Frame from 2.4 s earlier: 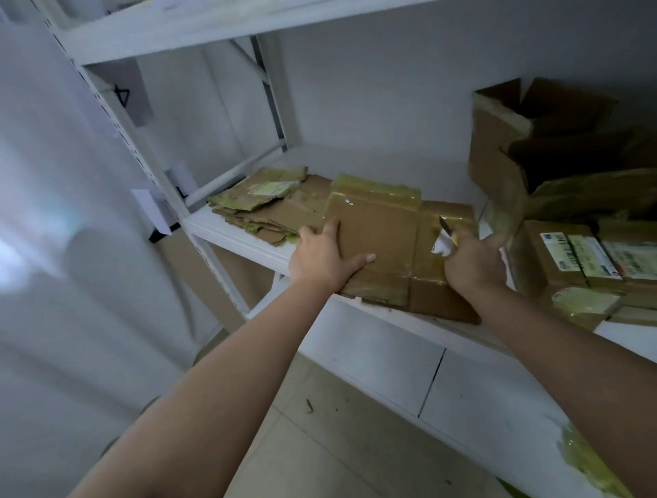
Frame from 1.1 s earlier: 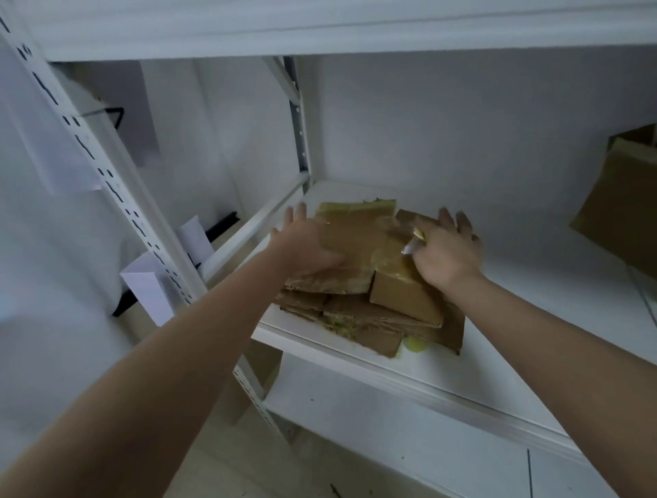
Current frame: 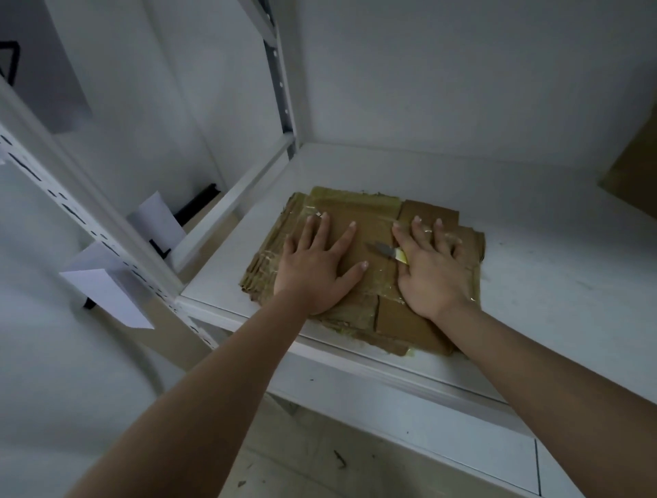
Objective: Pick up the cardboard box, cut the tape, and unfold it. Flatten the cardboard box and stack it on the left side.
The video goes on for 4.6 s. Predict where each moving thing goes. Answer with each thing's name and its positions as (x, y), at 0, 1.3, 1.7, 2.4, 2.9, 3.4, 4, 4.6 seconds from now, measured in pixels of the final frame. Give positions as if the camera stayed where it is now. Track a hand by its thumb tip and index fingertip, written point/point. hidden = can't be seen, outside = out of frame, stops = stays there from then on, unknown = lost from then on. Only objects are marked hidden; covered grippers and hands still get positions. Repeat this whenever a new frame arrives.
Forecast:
flattened cardboard box with torn white label: (375, 265) (371, 235) stops
yellow utility knife: (395, 254) (563, 245) outside outside outside outside outside outside
left hand: (364, 261)/(353, 220) (455, 225)/(445, 189) outside outside outside outside outside outside
right hand: (399, 256)/(397, 219) (571, 253)/(558, 255) outside outside outside outside outside outside

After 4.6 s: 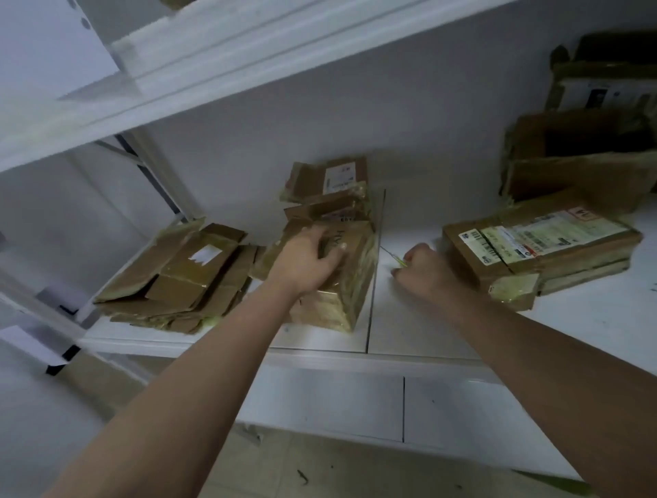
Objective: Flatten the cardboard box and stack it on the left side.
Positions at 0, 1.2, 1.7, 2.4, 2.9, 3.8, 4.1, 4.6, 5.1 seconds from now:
yellow utility knife: (398, 261) (374, 257) (352, 302) (366, 318) (391, 317) (378, 321) (412, 305) (421, 284) (416, 289)
cardboard box printed HYNA: (323, 272) (317, 275) (317, 273) (316, 275) (320, 275) (319, 276) (336, 273) (346, 271) (347, 272)
left hand: (345, 243)/(328, 225) (346, 258)/(344, 236) (345, 251)/(342, 235) (347, 264)/(334, 237) (363, 250)/(341, 241) (361, 264)/(338, 236) (344, 279)/(359, 250) (359, 283)/(359, 264) (357, 282)/(359, 265)
right hand: (394, 266)/(408, 258) (377, 262)/(373, 264) (354, 301)/(350, 315) (372, 319)/(369, 338) (388, 320)/(394, 319) (382, 332)/(383, 316) (412, 310)/(419, 311) (426, 285)/(428, 289) (422, 292)/(424, 293)

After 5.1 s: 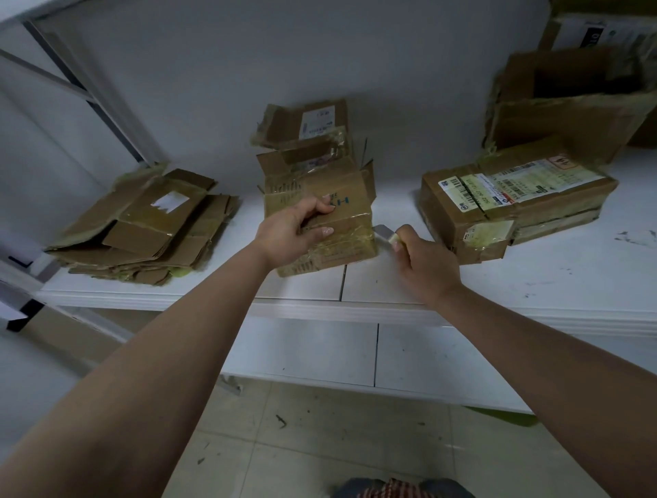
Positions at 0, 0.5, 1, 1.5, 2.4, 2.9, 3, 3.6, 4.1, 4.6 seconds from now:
yellow utility knife: (392, 238) (392, 255) (380, 252) (345, 274) (320, 280) (326, 315) (328, 303) (365, 250) (359, 248) (354, 247)
left hand: (332, 229)/(335, 212) (326, 232)/(334, 207) (298, 229)/(307, 206) (298, 228)/(306, 203) (293, 241)/(300, 206) (293, 239)/(298, 207) (292, 239)/(298, 207) (295, 260)/(298, 206) (280, 262)/(274, 235) (284, 274)/(282, 239)
right hand: (399, 240)/(400, 242) (397, 253)/(403, 252) (377, 252)/(389, 255) (345, 274)/(334, 244) (318, 275)/(297, 265) (329, 303)/(298, 288) (329, 291)/(298, 285) (374, 274)/(367, 231) (378, 270)/(372, 237) (389, 264)/(373, 223)

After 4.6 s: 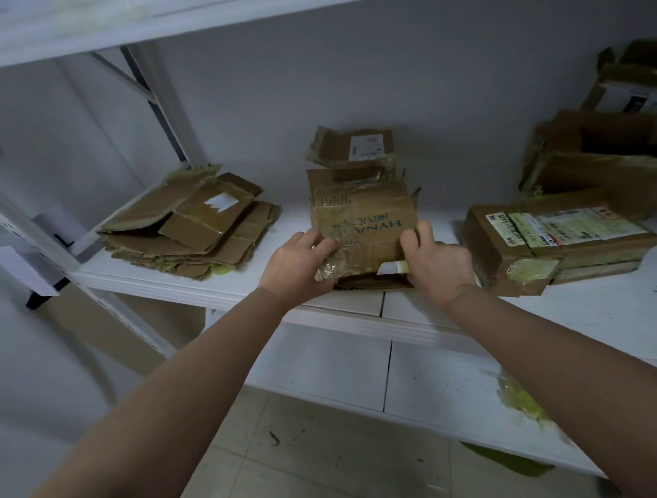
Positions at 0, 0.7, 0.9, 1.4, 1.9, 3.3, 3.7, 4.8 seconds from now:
yellow utility knife: (399, 267) (417, 234) (406, 248) (395, 241) (430, 251) (419, 214) (403, 231) (364, 271)
cardboard box printed HYNA: (364, 232) (365, 232) (363, 230) (364, 230) (367, 236) (367, 235) (336, 256) (351, 278)
left hand: (329, 285)/(332, 250) (329, 227)/(327, 224) (362, 254)/(331, 232) (350, 254)/(331, 236) (320, 266)/(312, 196) (352, 243)/(330, 212) (300, 271)/(283, 240) (344, 275)/(334, 242)
right hand: (430, 287)/(422, 247) (409, 234)/(412, 218) (382, 247)/(412, 229) (384, 245)/(414, 225) (427, 256)/(427, 202) (409, 209)/(406, 224) (358, 254)/(361, 236) (352, 266)/(357, 235)

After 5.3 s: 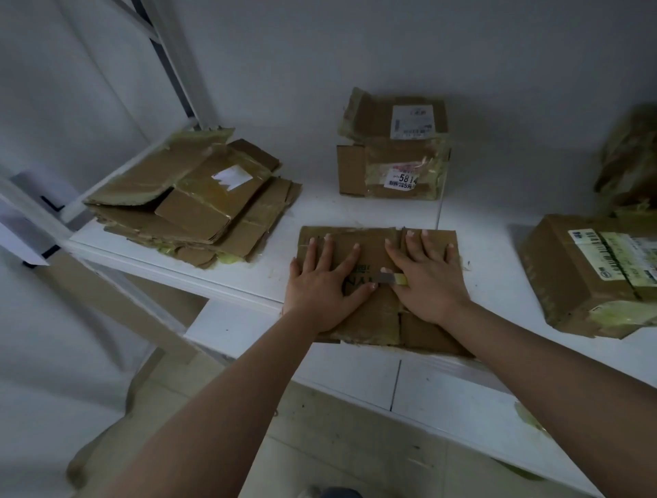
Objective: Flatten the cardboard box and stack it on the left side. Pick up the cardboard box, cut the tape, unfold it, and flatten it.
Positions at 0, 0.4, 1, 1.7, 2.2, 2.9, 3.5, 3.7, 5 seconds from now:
yellow utility knife: (397, 279) (396, 277) (434, 273) (312, 151) (227, 149) (215, 215) (223, 188) (243, 167) (480, 171)
cardboard box printed HYNA: (378, 287) (378, 286) (381, 283) (225, 164) (159, 165) (180, 205) (180, 200) (176, 190) (179, 172)
left hand: (372, 281)/(358, 241) (373, 280)/(358, 241) (372, 285)/(311, 255) (217, 172)/(158, 105) (146, 163)/(122, 128) (174, 205)/(177, 178) (175, 210)/(178, 176) (177, 195)/(180, 171) (352, 138)/(350, 136)
right hand: (385, 271)/(387, 236) (386, 274)/(388, 236) (443, 282)/(457, 262) (312, 161)/(325, 148) (225, 158)/(241, 150) (206, 210)/(208, 179) (200, 180)/(213, 178) (233, 164)/(237, 174) (472, 186)/(468, 188)

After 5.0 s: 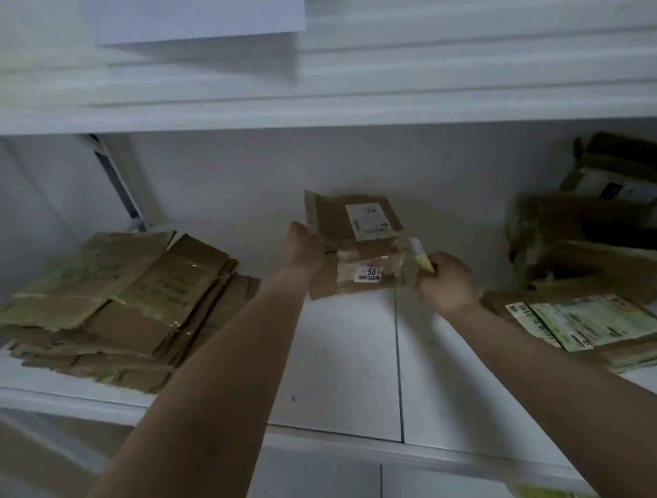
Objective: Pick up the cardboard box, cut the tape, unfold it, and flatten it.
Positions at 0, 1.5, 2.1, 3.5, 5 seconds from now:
yellow utility knife: (423, 260) (447, 339) (430, 364) (457, 399) (443, 406)
cardboard box with 5814 label: (356, 244) (346, 332) (352, 330) (349, 334) (347, 321)
left hand: (308, 237)/(305, 234) (401, 355)/(398, 309) (414, 328)/(405, 300) (425, 372)/(417, 318) (440, 346)/(416, 301)
right hand: (420, 273)/(416, 275) (448, 354)/(436, 357) (429, 371)/(427, 379) (456, 402)/(455, 421) (446, 404)/(442, 383)

